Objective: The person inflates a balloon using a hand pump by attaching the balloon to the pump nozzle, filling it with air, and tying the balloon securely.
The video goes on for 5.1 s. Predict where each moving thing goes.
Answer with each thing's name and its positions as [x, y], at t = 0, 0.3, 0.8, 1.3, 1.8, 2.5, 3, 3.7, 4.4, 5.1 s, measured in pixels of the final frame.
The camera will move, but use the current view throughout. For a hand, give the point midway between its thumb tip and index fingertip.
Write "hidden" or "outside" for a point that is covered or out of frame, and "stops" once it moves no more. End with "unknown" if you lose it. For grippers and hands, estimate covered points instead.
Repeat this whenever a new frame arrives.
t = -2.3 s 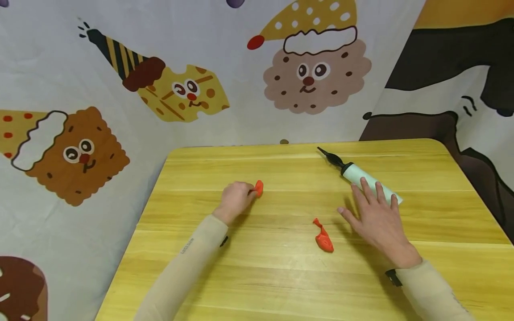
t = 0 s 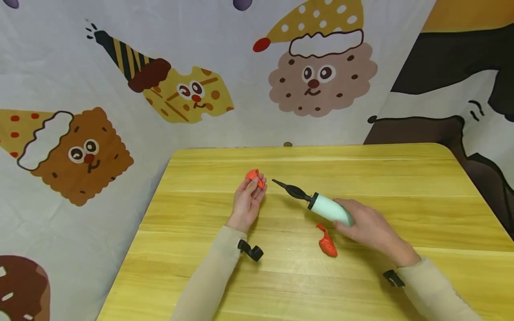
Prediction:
red balloon: [254, 176] [253, 174] [255, 174] [258, 175] [259, 174] [252, 173] [246, 178] [247, 164] [241, 163] [242, 168]
mint green hand pump: [325, 207] [321, 209] [315, 208] [310, 205] [304, 205] [295, 205] [290, 204] [288, 203] stops
left hand: [258, 175] [259, 174] [261, 176] [264, 176] [267, 175] [262, 176] [259, 175] [256, 168] [258, 168] [249, 165]
right hand: [337, 213] [333, 216] [326, 216] [322, 213] [316, 212] [305, 210] [301, 211] [296, 207] [295, 206] [292, 210]

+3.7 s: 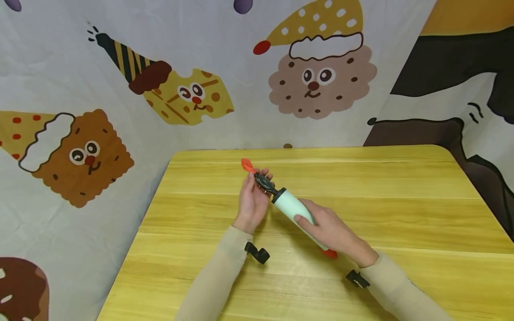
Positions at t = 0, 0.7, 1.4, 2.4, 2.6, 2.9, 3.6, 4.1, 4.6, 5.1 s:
red balloon: [247, 166] [241, 165] [242, 169] [228, 164] [229, 168] [230, 167] [226, 175] [206, 153] [220, 154] [229, 158]
mint green hand pump: [288, 204] [287, 202] [284, 204] [280, 206] [280, 210] [278, 209] [275, 210] [277, 214] [274, 212] [269, 205]
left hand: [256, 170] [258, 170] [249, 167] [246, 170] [245, 172] [241, 172] [237, 171] [220, 161] [235, 165] [244, 168]
right hand: [296, 209] [295, 207] [292, 212] [289, 213] [288, 219] [288, 221] [285, 221] [292, 230] [284, 224] [275, 214]

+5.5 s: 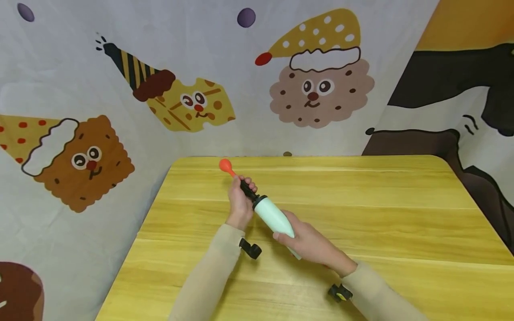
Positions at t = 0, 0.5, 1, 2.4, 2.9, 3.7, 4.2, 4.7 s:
red balloon: [226, 166] [208, 158] [225, 163] [224, 164] [217, 160] [227, 157] [219, 157] [210, 161]
mint green hand pump: [269, 213] [274, 224] [271, 217] [272, 214] [271, 219] [272, 215] [269, 214] [273, 224]
left hand: [240, 176] [222, 167] [241, 175] [241, 177] [232, 172] [243, 173] [236, 170] [229, 172]
right hand: [276, 223] [287, 239] [278, 228] [279, 225] [281, 231] [278, 226] [279, 225] [285, 236]

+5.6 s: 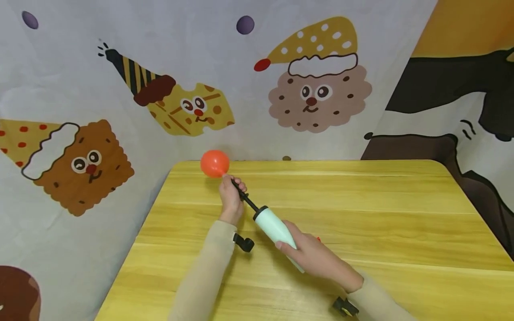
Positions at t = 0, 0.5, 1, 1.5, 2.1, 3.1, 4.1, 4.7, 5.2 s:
red balloon: [214, 163] [210, 163] [227, 166] [201, 159] [210, 156] [206, 161] [224, 164] [227, 161] [207, 160]
mint green hand pump: [267, 221] [270, 226] [267, 216] [270, 225] [269, 223] [269, 226] [268, 219] [268, 214] [275, 231]
left hand: [231, 176] [227, 176] [243, 181] [219, 171] [227, 169] [223, 174] [240, 180] [245, 178] [222, 172]
right hand: [279, 232] [283, 239] [272, 224] [285, 239] [281, 235] [282, 238] [274, 228] [275, 223] [290, 244]

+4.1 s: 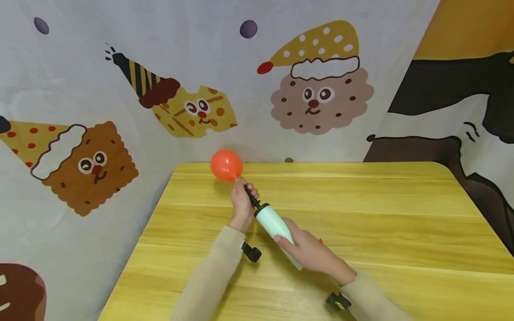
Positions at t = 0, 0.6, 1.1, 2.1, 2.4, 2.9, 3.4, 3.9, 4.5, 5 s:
red balloon: [226, 165] [230, 162] [210, 161] [230, 163] [221, 163] [209, 161] [227, 165] [227, 160] [213, 160] [228, 167]
mint green hand pump: [270, 220] [271, 215] [277, 232] [270, 217] [272, 222] [273, 230] [270, 222] [272, 219] [275, 230] [272, 222]
left hand: [243, 181] [248, 179] [225, 174] [246, 180] [238, 177] [224, 175] [242, 182] [242, 178] [227, 176] [246, 184]
right hand: [277, 228] [277, 224] [292, 245] [276, 225] [283, 233] [286, 244] [277, 231] [281, 228] [290, 245] [279, 230]

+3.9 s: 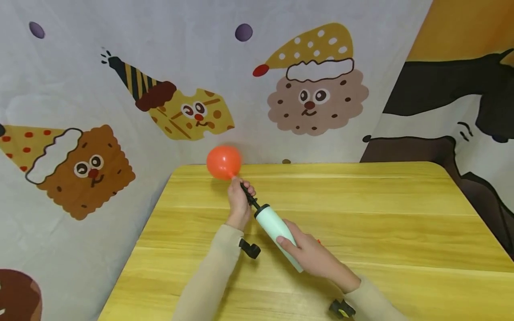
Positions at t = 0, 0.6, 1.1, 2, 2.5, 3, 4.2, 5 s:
red balloon: [224, 162] [210, 162] [225, 169] [204, 166] [208, 167] [222, 171] [200, 165] [226, 167]
mint green hand pump: [270, 220] [273, 232] [270, 223] [273, 232] [271, 232] [267, 221] [269, 230] [270, 221]
left hand: [240, 179] [224, 177] [244, 186] [220, 177] [228, 182] [242, 187] [219, 178] [246, 184]
right hand: [278, 230] [288, 246] [276, 231] [289, 245] [283, 242] [273, 227] [283, 240] [278, 227]

